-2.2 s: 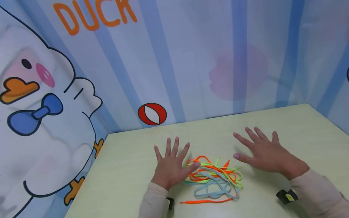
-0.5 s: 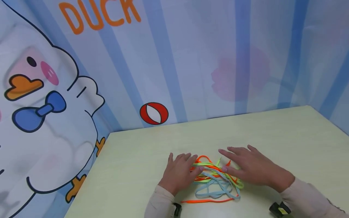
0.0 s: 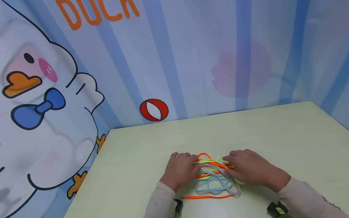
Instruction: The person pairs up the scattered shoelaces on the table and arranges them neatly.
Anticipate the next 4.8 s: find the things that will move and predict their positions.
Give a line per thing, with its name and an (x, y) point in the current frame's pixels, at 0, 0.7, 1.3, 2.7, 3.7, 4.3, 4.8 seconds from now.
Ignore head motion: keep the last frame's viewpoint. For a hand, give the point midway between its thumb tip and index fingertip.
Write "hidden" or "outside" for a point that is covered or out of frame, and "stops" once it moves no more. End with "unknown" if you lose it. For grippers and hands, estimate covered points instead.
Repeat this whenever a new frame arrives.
neon green shoelace: (213, 163) (216, 166) (215, 162) (216, 148) (208, 141) (206, 139) (205, 137)
left hand: (197, 159) (199, 165) (196, 164) (198, 155) (180, 143) (177, 137) (170, 136)
right hand: (220, 164) (225, 163) (223, 156) (228, 145) (234, 137) (235, 136) (238, 133)

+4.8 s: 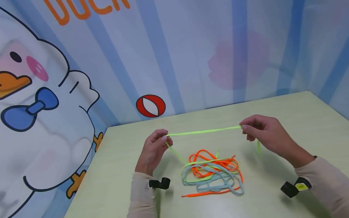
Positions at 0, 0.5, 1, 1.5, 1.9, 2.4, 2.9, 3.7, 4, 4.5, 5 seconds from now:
neon green shoelace: (202, 131) (200, 130) (201, 129) (204, 127) (205, 126) (208, 126) (212, 127) (215, 126) (217, 134) (216, 134) (218, 131)
left hand: (167, 132) (161, 131) (156, 129) (151, 129) (150, 129) (149, 129) (150, 131) (148, 133) (147, 134) stops
right hand: (236, 126) (239, 124) (244, 121) (248, 118) (252, 117) (257, 117) (260, 116) (265, 114) (270, 114) (256, 122) (260, 121)

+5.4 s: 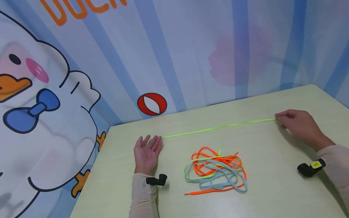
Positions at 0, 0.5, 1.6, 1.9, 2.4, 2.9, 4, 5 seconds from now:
neon green shoelace: (209, 159) (209, 159) (209, 159) (209, 159) (208, 158) (207, 159) (208, 150) (209, 149)
left hand: (148, 134) (152, 133) (188, 150) (192, 154) (196, 157) (197, 155) (200, 147) (204, 144)
right hand: (268, 116) (267, 116) (264, 115) (263, 116) (258, 117) (249, 123) (219, 147) (216, 159)

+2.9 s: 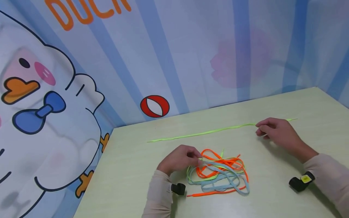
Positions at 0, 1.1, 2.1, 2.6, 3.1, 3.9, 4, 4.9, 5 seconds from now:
neon green shoelace: (209, 160) (210, 152) (211, 151) (211, 148) (212, 145) (215, 144) (215, 143) (214, 136) (213, 136)
left hand: (199, 157) (203, 149) (206, 146) (200, 142) (196, 141) (191, 145) (190, 145) (182, 142) (181, 142)
right hand: (251, 126) (221, 149) (218, 160) (223, 156) (224, 151) (233, 141) (234, 140) (241, 133) (241, 132)

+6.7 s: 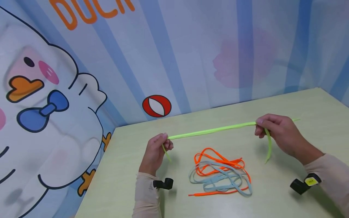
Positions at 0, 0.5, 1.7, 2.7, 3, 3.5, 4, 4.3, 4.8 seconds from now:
left hand: (168, 136) (168, 132) (162, 131) (156, 130) (156, 131) (157, 131) (156, 131) stops
right hand: (250, 123) (252, 121) (259, 116) (263, 115) (264, 114) (264, 115) (262, 118) (259, 121) (261, 119)

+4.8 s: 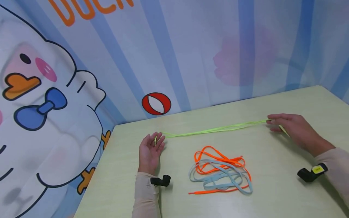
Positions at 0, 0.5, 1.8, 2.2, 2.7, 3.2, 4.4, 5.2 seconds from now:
left hand: (154, 131) (152, 131) (154, 131) (165, 130) (181, 133) (197, 143) (207, 150) (206, 146)
right hand: (261, 117) (270, 112) (274, 111) (259, 118) (239, 132) (235, 137) (229, 143) (225, 154)

